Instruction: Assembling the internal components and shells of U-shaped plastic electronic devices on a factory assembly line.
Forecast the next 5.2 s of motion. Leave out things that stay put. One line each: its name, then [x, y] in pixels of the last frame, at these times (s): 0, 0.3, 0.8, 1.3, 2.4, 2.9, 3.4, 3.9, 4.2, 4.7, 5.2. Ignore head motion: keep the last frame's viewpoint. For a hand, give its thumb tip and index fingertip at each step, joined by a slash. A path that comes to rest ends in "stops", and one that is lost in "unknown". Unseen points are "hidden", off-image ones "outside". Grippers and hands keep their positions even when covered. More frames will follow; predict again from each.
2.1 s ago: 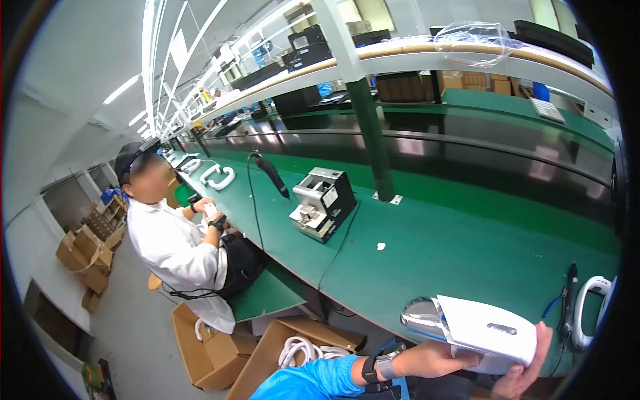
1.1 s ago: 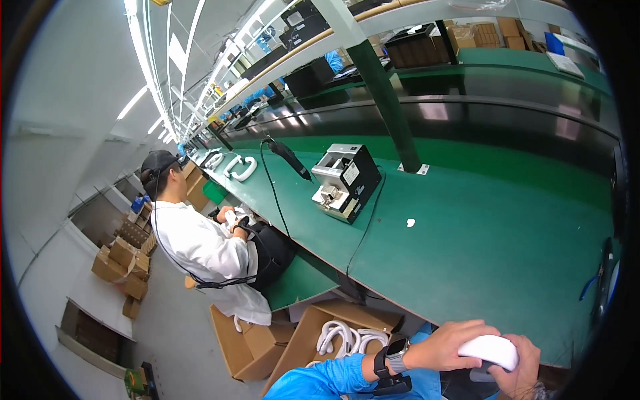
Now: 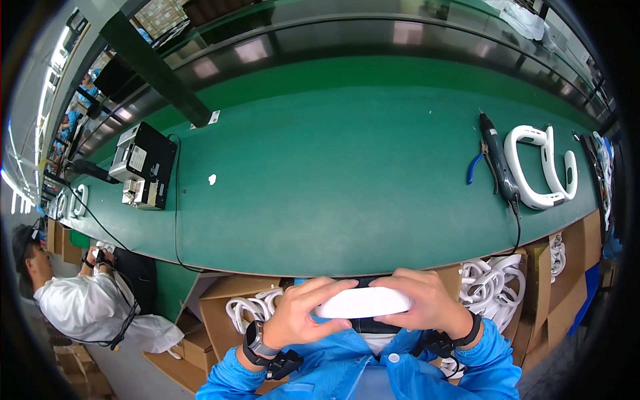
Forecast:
white U-shaped neck fan with shell cover: [362, 303] [365, 303] [377, 289] [375, 288] [353, 323] [345, 326] [353, 312] [360, 316] [371, 314] [372, 314] [373, 309]
left hand: [350, 324]/[352, 282] [350, 323]/[353, 282] [356, 302]/[362, 264] [354, 303]/[360, 262] [342, 325]/[361, 295] [334, 329]/[352, 307] [363, 325]/[376, 311] [364, 325]/[379, 311] [347, 318]/[363, 295] [349, 313]/[356, 295] [346, 309]/[368, 284]
right hand: [379, 316]/[376, 287] [379, 316]/[372, 285] [383, 306]/[375, 281] [384, 298]/[377, 274] [381, 329]/[371, 329] [359, 335]/[352, 334] [374, 328]/[370, 332] [380, 328]/[374, 329] [387, 322]/[384, 324] [387, 315]/[381, 325] [372, 307]/[367, 315]

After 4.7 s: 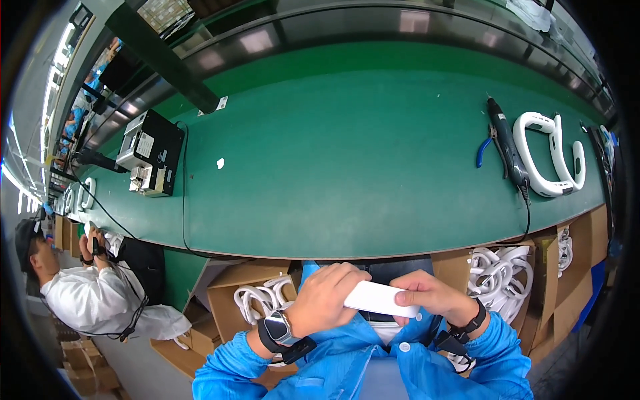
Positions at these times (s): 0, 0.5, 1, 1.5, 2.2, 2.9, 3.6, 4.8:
white U-shaped neck fan with shell cover: [380, 299] [382, 294] [367, 249] [377, 235] [304, 206] [338, 212] [333, 222] [328, 192]
left hand: [357, 298]/[365, 278] [354, 293]/[376, 267] [364, 272]/[358, 200] [363, 261]/[358, 212] [253, 195]/[170, 104] [282, 217]/[314, 171] [309, 177]/[325, 133] [358, 215]/[344, 142]
right hand: [395, 299]/[389, 310] [380, 290]/[375, 300] [390, 251]/[391, 226] [403, 232]/[408, 210] [368, 303]/[347, 263] [347, 256]/[347, 232] [362, 291]/[339, 269] [394, 220]/[395, 184]

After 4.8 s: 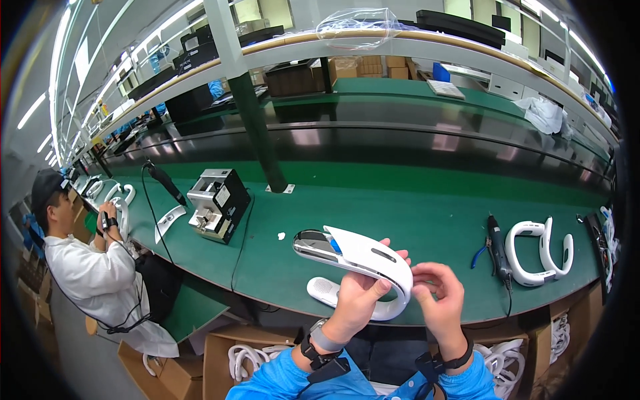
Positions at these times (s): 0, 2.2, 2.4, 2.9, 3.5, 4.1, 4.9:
white U-shaped neck fan with shell cover: [372, 268] [328, 331] [326, 329] [321, 332] [297, 335] [356, 298] [400, 293]
left hand: [392, 279]/[385, 241] [348, 329]/[321, 307] [337, 332]/[311, 306] [322, 335]/[304, 308] [219, 343]/[243, 282] [361, 229]/[359, 215] [422, 222]/[413, 215]
right hand: [408, 290]/[412, 269] [354, 320]/[359, 307] [348, 318]/[354, 305] [357, 321]/[337, 314] [355, 325]/[317, 330] [379, 308]/[351, 300] [422, 292]/[394, 288]

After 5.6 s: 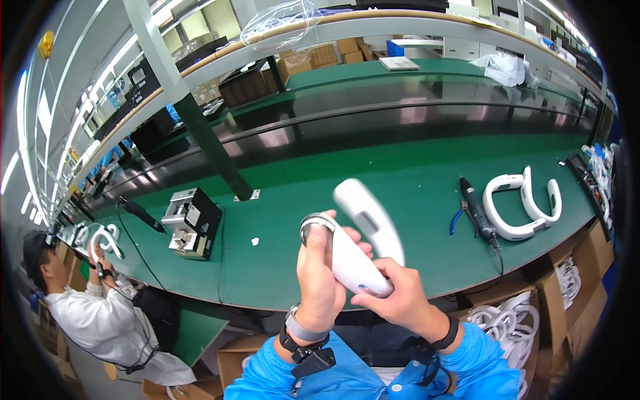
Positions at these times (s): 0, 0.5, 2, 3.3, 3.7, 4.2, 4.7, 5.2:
white U-shaped neck fan with shell cover: [364, 258] [371, 275] [378, 282] [376, 281] [375, 287] [378, 289] [371, 248] [351, 284]
left hand: [311, 227]/[332, 214] [286, 238]/[318, 238] [337, 207]/[355, 216] [341, 266]/[352, 242] [329, 243]/[342, 221] [341, 263]/[346, 235] [386, 262]/[366, 225] [365, 245]/[363, 229]
right hand: [356, 298]/[368, 272] [345, 305]/[355, 280] [350, 278]/[337, 268] [369, 309]/[375, 293] [377, 312]/[377, 282] [347, 265]/[336, 241] [386, 266]/[372, 233] [400, 260]/[360, 277]

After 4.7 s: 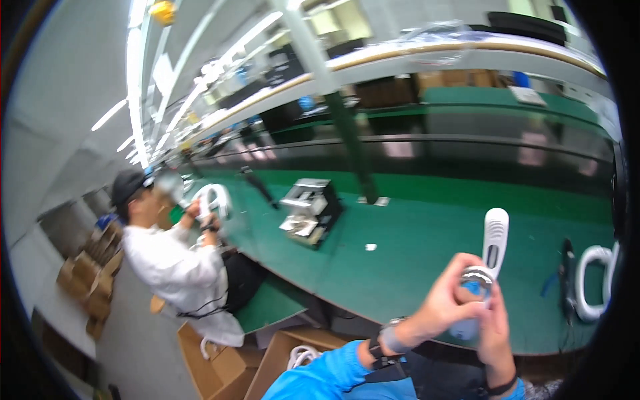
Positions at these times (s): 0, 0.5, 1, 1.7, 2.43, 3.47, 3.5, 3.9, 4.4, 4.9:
white U-shaped neck fan with shell cover: [478, 288] [445, 316] [436, 309] [439, 303] [474, 225] [511, 237] stops
left hand: [487, 306]/[481, 265] [479, 285]/[480, 269] [456, 260]/[449, 248] [444, 247]/[437, 234] [464, 238]/[471, 225] [483, 256]/[487, 232] stops
right hand: [484, 309]/[481, 273] [491, 307]/[451, 312] [465, 317]/[443, 305] [443, 312]/[441, 299] [453, 275]/[457, 254] [502, 247]/[501, 235] stops

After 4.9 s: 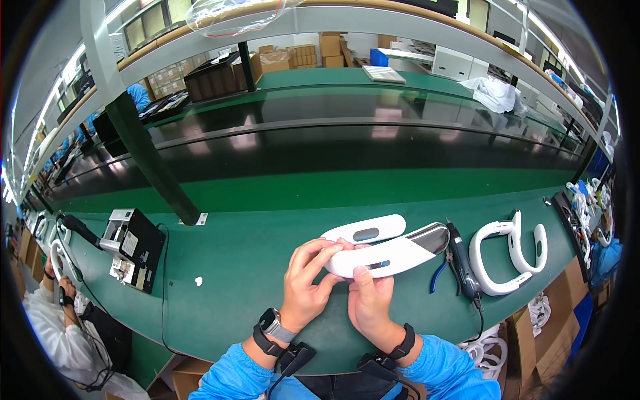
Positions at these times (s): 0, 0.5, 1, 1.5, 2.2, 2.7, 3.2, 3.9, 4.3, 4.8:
white U-shaped neck fan with shell cover: [380, 253] [380, 253] [380, 251] [381, 253] [380, 252] [355, 247] [306, 295] [273, 335] [255, 357] [257, 361]
right hand: [358, 267]/[359, 247] [356, 267]/[360, 246] [356, 267]/[358, 246] [358, 266]/[360, 245] [356, 266]/[357, 246] [350, 281]/[333, 275] [286, 334]/[291, 301] [294, 369]/[285, 336] outside/[276, 375] outside/[259, 387]

